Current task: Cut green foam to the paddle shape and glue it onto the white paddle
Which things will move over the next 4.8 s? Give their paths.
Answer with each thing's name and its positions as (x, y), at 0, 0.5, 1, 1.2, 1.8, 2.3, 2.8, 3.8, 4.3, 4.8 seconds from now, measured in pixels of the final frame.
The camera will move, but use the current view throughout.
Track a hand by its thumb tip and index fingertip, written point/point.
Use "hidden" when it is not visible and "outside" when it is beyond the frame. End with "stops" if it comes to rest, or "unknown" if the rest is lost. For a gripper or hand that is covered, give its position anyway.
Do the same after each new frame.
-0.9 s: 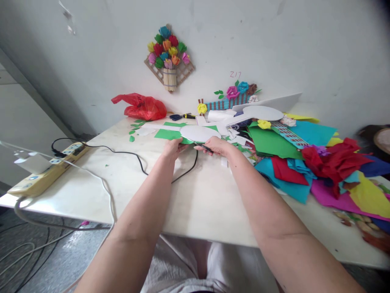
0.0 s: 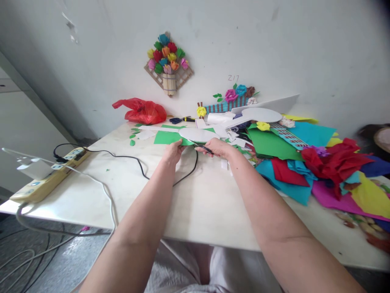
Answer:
left hand: (182, 140)/(180, 134) (182, 141)/(180, 134) (184, 141)/(182, 137) (184, 141)/(182, 137) (182, 139)/(180, 138) (181, 140)/(178, 137) (182, 140)/(179, 138) (184, 140)/(181, 138) (184, 140)/(181, 138) (159, 135)/(175, 132)

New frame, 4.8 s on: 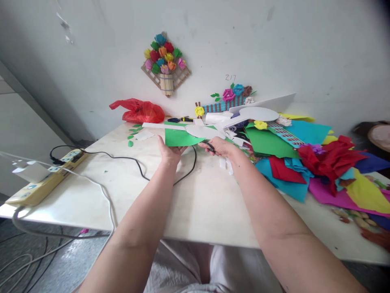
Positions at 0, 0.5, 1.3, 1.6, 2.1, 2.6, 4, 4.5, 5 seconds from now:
left hand: (158, 135)/(174, 132) (175, 141)/(175, 138) stops

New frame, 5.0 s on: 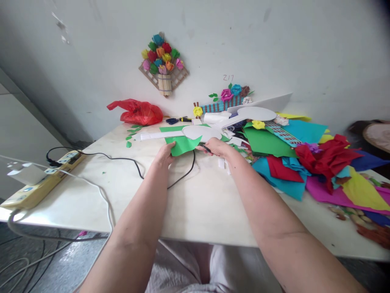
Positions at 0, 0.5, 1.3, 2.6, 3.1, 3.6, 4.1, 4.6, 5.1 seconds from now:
black-handled scissors: (204, 146) (206, 148) (210, 141) (206, 140) (200, 140) (200, 137) (206, 133) (207, 131) (218, 128)
left hand: (176, 142)/(176, 139) (176, 142)/(177, 138) (171, 141)/(170, 138) (171, 137)/(169, 141) (174, 138)/(172, 137) (178, 140)/(176, 137) (183, 143)/(181, 137) (186, 143)/(186, 138) (175, 142)/(178, 134)
right hand: (194, 149)/(205, 153) (194, 147)/(205, 154) (204, 141)/(213, 150) (198, 135)/(205, 144) (192, 139)/(200, 148) (190, 140)/(198, 144) (195, 140)/(201, 139) (198, 137)/(203, 136) (207, 131)/(213, 131)

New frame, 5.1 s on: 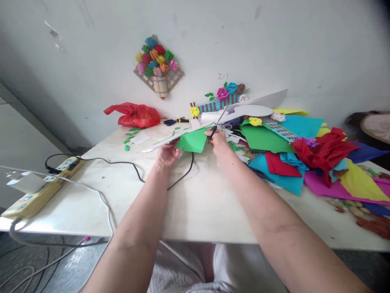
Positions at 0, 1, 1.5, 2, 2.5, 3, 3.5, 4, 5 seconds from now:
black-handled scissors: (215, 128) (215, 129) (208, 128) (211, 129) (204, 134) (206, 132) (209, 131) (214, 126) (215, 124)
white paddle with green foam sheet: (188, 133) (186, 136) (186, 135) (186, 127) (183, 123) (183, 122) (186, 121) (187, 118) (178, 119)
left hand: (173, 144)/(176, 135) (148, 132)/(172, 133) (153, 133)/(176, 136) (177, 145)/(179, 143) (175, 143)/(177, 141) (175, 144)/(177, 142) (178, 143)/(178, 140) (179, 143)/(179, 138) (174, 142)/(176, 139)
right hand: (204, 131)/(210, 131) (207, 135)/(212, 134) (208, 137)/(208, 134) (206, 137)/(209, 134) (199, 143)/(202, 140) unknown

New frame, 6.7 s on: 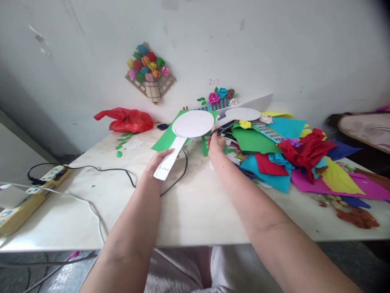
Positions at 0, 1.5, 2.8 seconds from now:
black-handled scissors: (219, 131) (209, 136) (210, 135)
white paddle with green foam sheet: (188, 129) (176, 134) (170, 130)
left hand: (172, 151)/(177, 152) (168, 142)/(169, 141) (166, 142)/(164, 137)
right hand: (213, 127)/(210, 135) (204, 134)/(205, 137) (199, 135)/(203, 135)

